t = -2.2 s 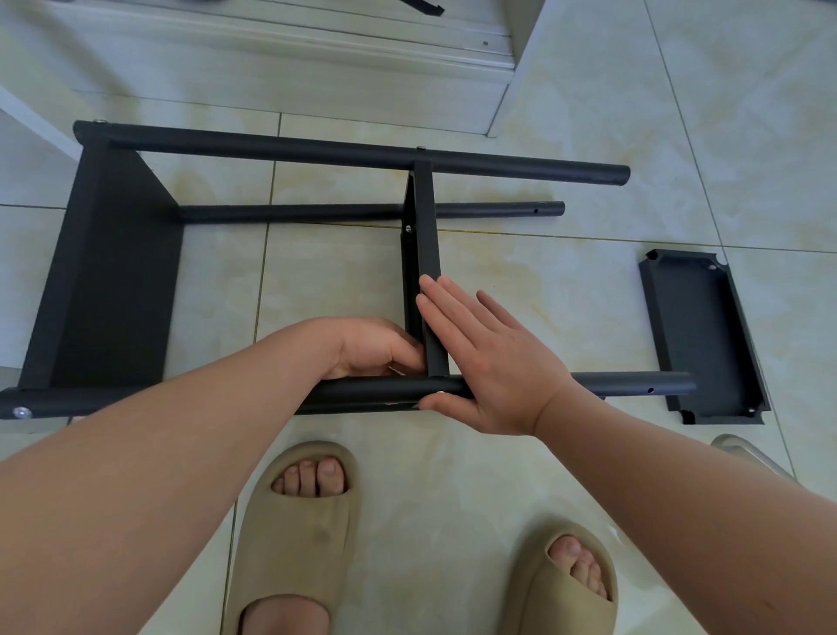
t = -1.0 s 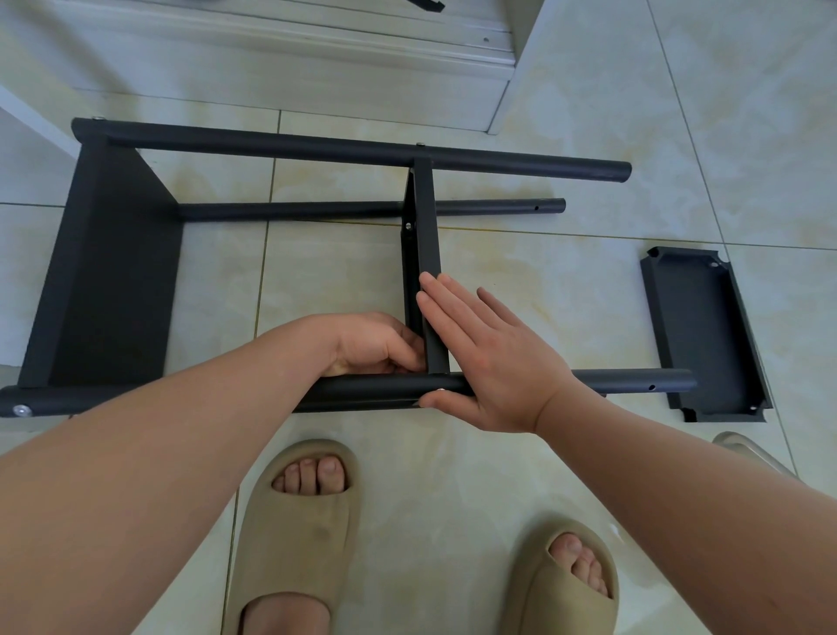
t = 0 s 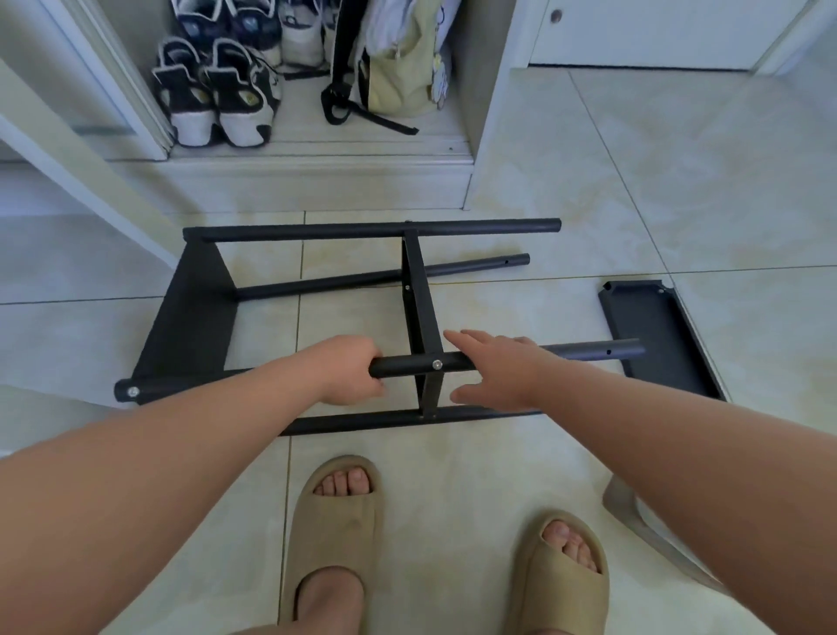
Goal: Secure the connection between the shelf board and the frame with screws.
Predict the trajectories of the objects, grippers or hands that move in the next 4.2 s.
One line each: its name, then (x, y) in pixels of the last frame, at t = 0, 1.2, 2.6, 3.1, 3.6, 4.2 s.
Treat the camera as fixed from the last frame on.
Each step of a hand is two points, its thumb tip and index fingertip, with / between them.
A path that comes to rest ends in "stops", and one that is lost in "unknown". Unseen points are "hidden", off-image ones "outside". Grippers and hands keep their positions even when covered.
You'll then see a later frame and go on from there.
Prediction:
black metal shelf frame: (420, 314) (436, 291) (431, 321) (431, 321) (431, 321) (438, 303)
left hand: (387, 388)/(375, 385) (378, 246)/(381, 217) (669, 534)/(653, 514) (661, 530)/(649, 517) (664, 433)/(653, 426) (456, 282)/(424, 311)
right hand: (449, 391)/(442, 323) (481, 263)/(497, 212) (722, 548)/(717, 548) (699, 543)/(686, 537) (715, 471)/(691, 469) (548, 307)/(527, 302)

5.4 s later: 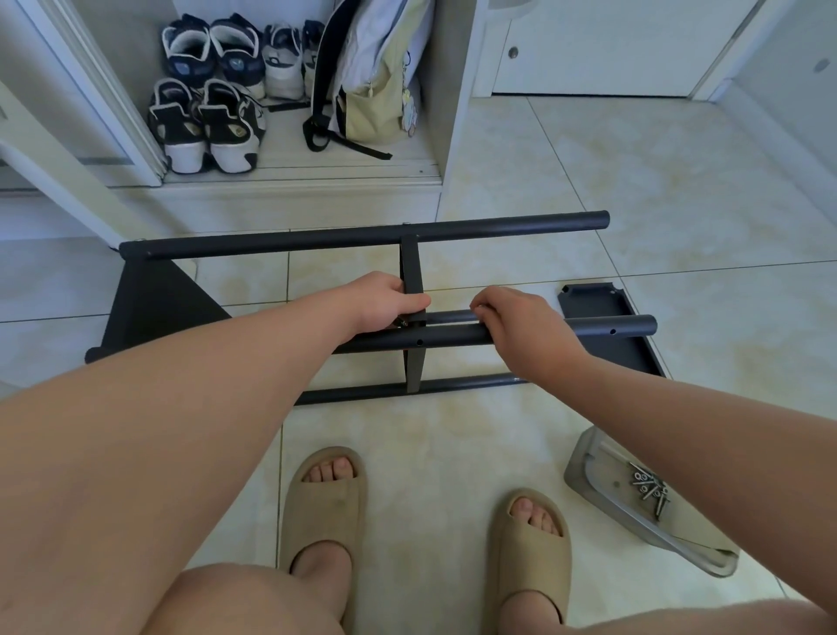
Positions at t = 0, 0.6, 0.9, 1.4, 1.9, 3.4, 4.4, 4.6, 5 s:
black metal shelf frame: (413, 295) (409, 305) (415, 317) (428, 316) (432, 303) stops
silver screw: hidden hidden hidden hidden (459, 330) (439, 340) hidden hidden (445, 343)
left hand: (429, 293)/(417, 309) (427, 312)/(410, 327) (427, 340)/(409, 355) (437, 363)/(429, 356) (434, 343)/(430, 340) (429, 332)/(427, 339) stops
right hand: (482, 304)/(475, 310) (472, 321)/(467, 329) (482, 332)/(476, 330) (496, 309)/(489, 305) (473, 343)/(466, 338) (456, 339)/(447, 345) (455, 337)/(444, 335) (450, 336)/(456, 335) (449, 343)/(445, 335)

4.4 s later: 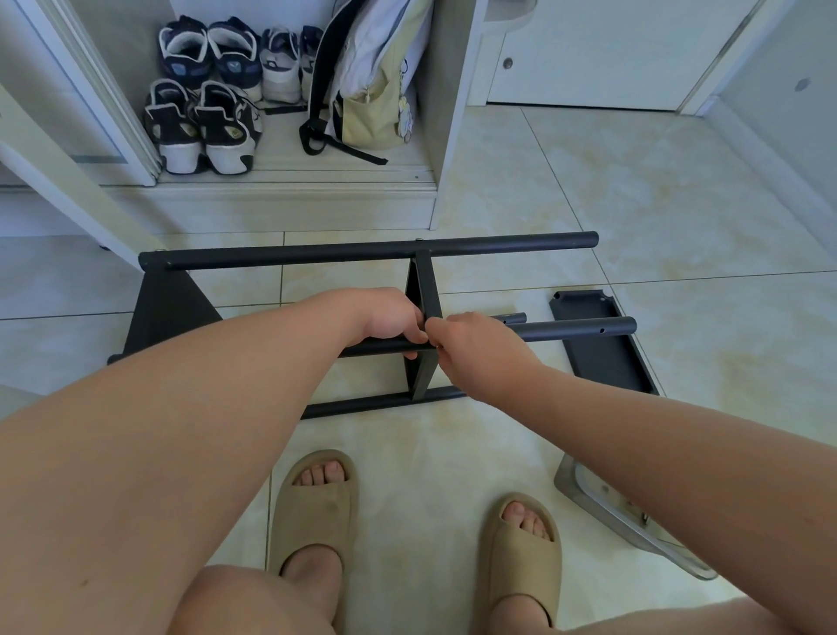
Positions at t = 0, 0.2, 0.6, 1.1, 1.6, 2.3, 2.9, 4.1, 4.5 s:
black metal shelf frame: (424, 299) (423, 299) (424, 301) (424, 303) (420, 304) (417, 319) stops
left hand: (418, 339)/(425, 346) (421, 336)/(422, 345) (420, 339)/(425, 342) (419, 341)/(428, 341) (419, 339)/(422, 341) (623, 439)/(626, 428) (580, 495)/(581, 492) (585, 497)/(581, 491) (579, 437)/(566, 435)
right hand: (449, 341)/(438, 338) (445, 340)/(450, 338) (443, 346)/(439, 338) (436, 339)/(449, 335) (434, 339)/(444, 331) (663, 475)/(645, 434) (640, 489)/(633, 480) (604, 473)/(603, 464) (627, 432)/(628, 427)

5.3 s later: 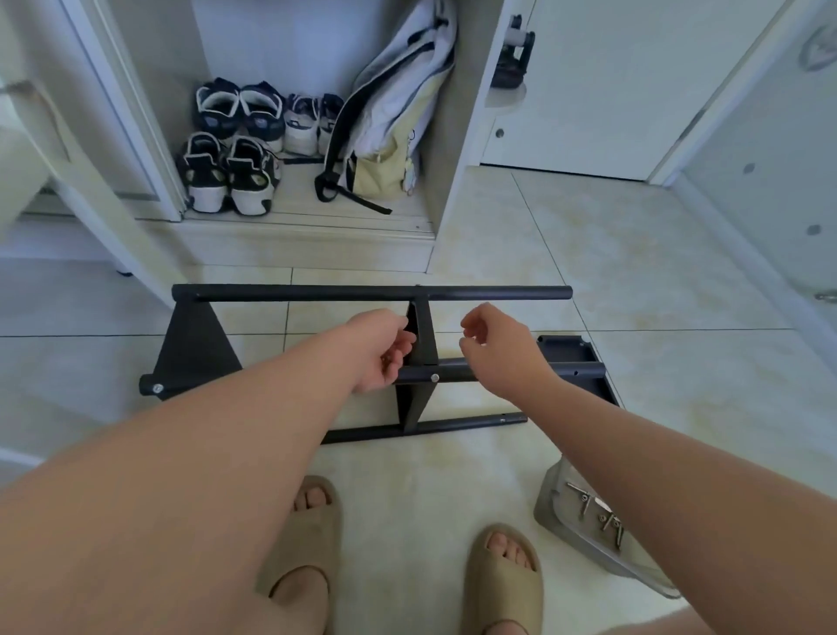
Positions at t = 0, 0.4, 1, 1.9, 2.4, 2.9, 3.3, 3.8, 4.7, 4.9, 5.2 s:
black metal shelf frame: (420, 347) (421, 354) (425, 370) (435, 397) stops
silver screw: (434, 378) (435, 378) (438, 398) (443, 433) stops
left hand: (403, 327)/(415, 345) (424, 335)/(408, 358) (432, 375)/(415, 399) (433, 407)/(429, 425) (406, 405)/(429, 402) (428, 411)/(432, 416) (417, 415)/(433, 416) (424, 415)/(435, 416) (432, 416)/(441, 425) stops
right hand: (466, 335)/(463, 324) (433, 374)/(459, 379) (428, 409)/(460, 417) (439, 433)/(435, 359) stops

